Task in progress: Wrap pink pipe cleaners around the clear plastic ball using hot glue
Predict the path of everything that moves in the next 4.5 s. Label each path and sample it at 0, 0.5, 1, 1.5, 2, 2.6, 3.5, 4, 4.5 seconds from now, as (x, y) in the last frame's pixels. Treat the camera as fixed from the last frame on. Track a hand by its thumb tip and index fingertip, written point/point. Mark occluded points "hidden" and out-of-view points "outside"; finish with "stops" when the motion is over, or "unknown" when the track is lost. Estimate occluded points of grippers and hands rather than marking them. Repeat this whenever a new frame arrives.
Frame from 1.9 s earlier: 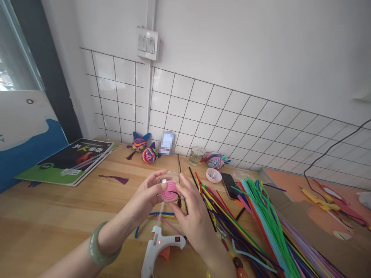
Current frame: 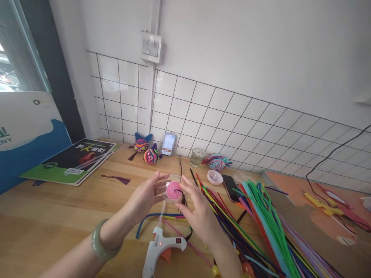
clear plastic ball with pink spiral and tassel: (172, 189) (172, 189) (170, 191) (170, 192) (169, 192) (167, 187) (154, 172) (156, 174) (157, 175)
white hot glue gun: (157, 249) (157, 249) (157, 249) (157, 249) (157, 249) (157, 249) (180, 203) (194, 189) (191, 191)
left hand: (162, 171)/(170, 177) (160, 168)/(158, 179) (172, 181)/(173, 178) (174, 183)/(172, 179) (173, 184)/(173, 179) (168, 178)/(168, 174) (154, 165)/(157, 161) (158, 168)/(157, 162) (160, 169)/(158, 162)
right hand: (180, 201)/(178, 185) (180, 202)/(178, 186) (178, 203)/(172, 189) (176, 205)/(172, 189) (176, 204)/(172, 191) (186, 200)/(184, 182) (184, 212)/(182, 208) (196, 195)/(192, 204) (193, 198)/(188, 198)

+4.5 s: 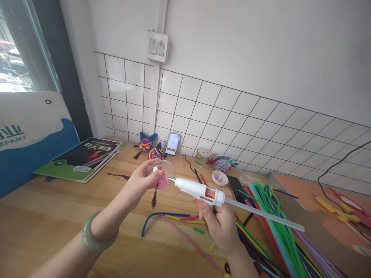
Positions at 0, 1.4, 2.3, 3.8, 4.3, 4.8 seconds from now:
clear plastic ball with pink spiral and tassel: (163, 174) (164, 174) (159, 171) (178, 194) stops
white hot glue gun: (198, 192) (197, 191) (163, 244) (169, 245) stops
left hand: (167, 169)/(163, 161) (168, 169)/(164, 162) (162, 165)/(162, 161) (181, 187)/(179, 180) (181, 183)/(177, 178) (184, 190)/(181, 178)
right hand: (200, 198)/(195, 199) (198, 199)/(195, 200) (164, 239)/(171, 245) (180, 205)/(181, 191) (182, 200)/(192, 182) (183, 199)/(189, 182)

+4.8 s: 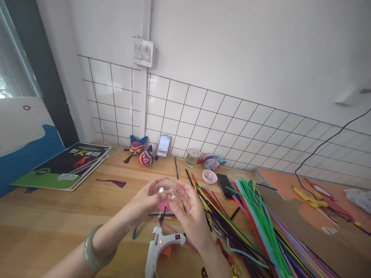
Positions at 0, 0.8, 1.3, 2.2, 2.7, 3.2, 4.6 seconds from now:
clear plastic ball with pink spiral and tassel: (168, 193) (168, 195) (166, 194) (165, 195) (165, 195) (165, 192) (157, 181)
left hand: (170, 192)/(169, 180) (168, 197)/(169, 181) (169, 195)/(170, 180) (170, 197)/(170, 182) (168, 197)/(169, 183) (166, 192)/(167, 181) (159, 178)/(162, 170)
right hand: (170, 200)/(176, 183) (169, 204)/(175, 183) (170, 202)/(175, 183) (170, 201)/(175, 183) (169, 201)/(174, 184) (183, 191)/(185, 175) unknown

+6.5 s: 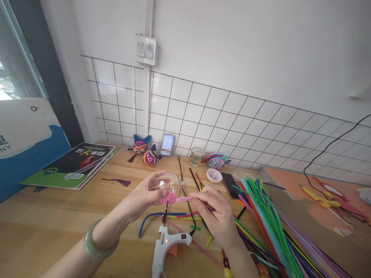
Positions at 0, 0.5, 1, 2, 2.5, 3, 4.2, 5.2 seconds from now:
clear plastic ball with pink spiral and tassel: (168, 188) (170, 190) (172, 192) (168, 188) (167, 186) (164, 182) (167, 186) (174, 195)
pink pipe cleaner: (190, 198) (186, 199) (185, 201) (185, 198) (192, 196) (198, 190) (195, 191) (184, 201)
left hand: (172, 190)/(170, 175) (172, 192)/(170, 175) (173, 196)/(172, 176) (172, 189)/(168, 174) (171, 187)/(167, 172) (167, 182)/(164, 168) (171, 185)/(167, 172) (177, 197)/(174, 180)
right hand: (195, 198)/(187, 199) (191, 200)/(185, 204) (190, 202)/(183, 205) (189, 201)/(180, 200) (192, 193)/(185, 195) (194, 188)/(190, 192) (198, 188)/(194, 193) (188, 201)/(184, 207)

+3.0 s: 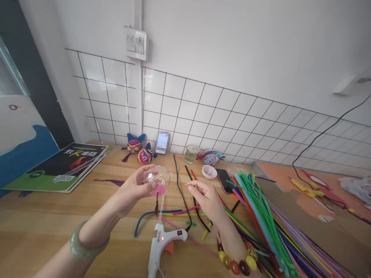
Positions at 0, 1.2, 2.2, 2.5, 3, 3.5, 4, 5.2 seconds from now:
clear plastic ball with pink spiral and tassel: (158, 181) (161, 184) (168, 193) stops
pink pipe cleaner: (192, 187) (190, 188) (178, 199) (177, 200) (177, 199) (176, 200) (176, 200) (176, 197)
left hand: (160, 181)/(158, 167) (165, 184)/(161, 171) (171, 195)/(168, 178) (172, 196)/(168, 178) (171, 196)/(167, 179) (173, 198)/(167, 179) (173, 198)/(168, 180) (171, 195)/(169, 181)
right hand: (189, 185)/(185, 190) (192, 185)/(189, 191) (182, 198)/(178, 205) (182, 200)/(177, 206) (181, 200)/(177, 206) (180, 201)/(177, 206) (180, 200)/(177, 205) (185, 199)/(175, 199)

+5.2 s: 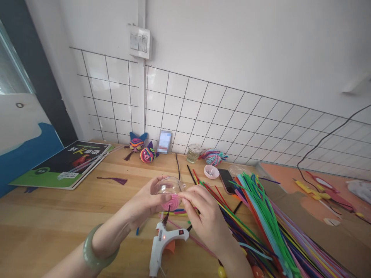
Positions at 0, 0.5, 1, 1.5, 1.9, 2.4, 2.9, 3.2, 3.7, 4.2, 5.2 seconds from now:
clear plastic ball with pink spiral and tassel: (170, 193) (170, 193) (170, 192) (170, 192) (170, 193) (170, 193) (168, 192) (164, 184) (163, 184) (166, 188) (170, 192)
pink pipe cleaner: (178, 196) (177, 195) (177, 195) (177, 195) (177, 195) (177, 195) (182, 193) (179, 183) (180, 183) (177, 188) (180, 193)
left hand: (174, 194)/(172, 180) (174, 194)/(170, 180) (173, 190)/(173, 180) (174, 190)/(173, 180) (174, 194)/(173, 181) (175, 193)/(172, 180) (173, 190)/(169, 178) (165, 179)/(162, 171) (164, 179)/(161, 171) (169, 185)/(165, 175) (175, 190)/(172, 179)
right hand: (187, 198)/(177, 198) (186, 199)/(175, 199) (189, 199)/(174, 195) (187, 200)/(174, 195) (187, 200)/(174, 194) (186, 199)/(173, 194) (186, 196)/(179, 193) (191, 193)/(182, 185) (190, 192)/(181, 183) (184, 196)/(174, 188) (188, 196)/(179, 194)

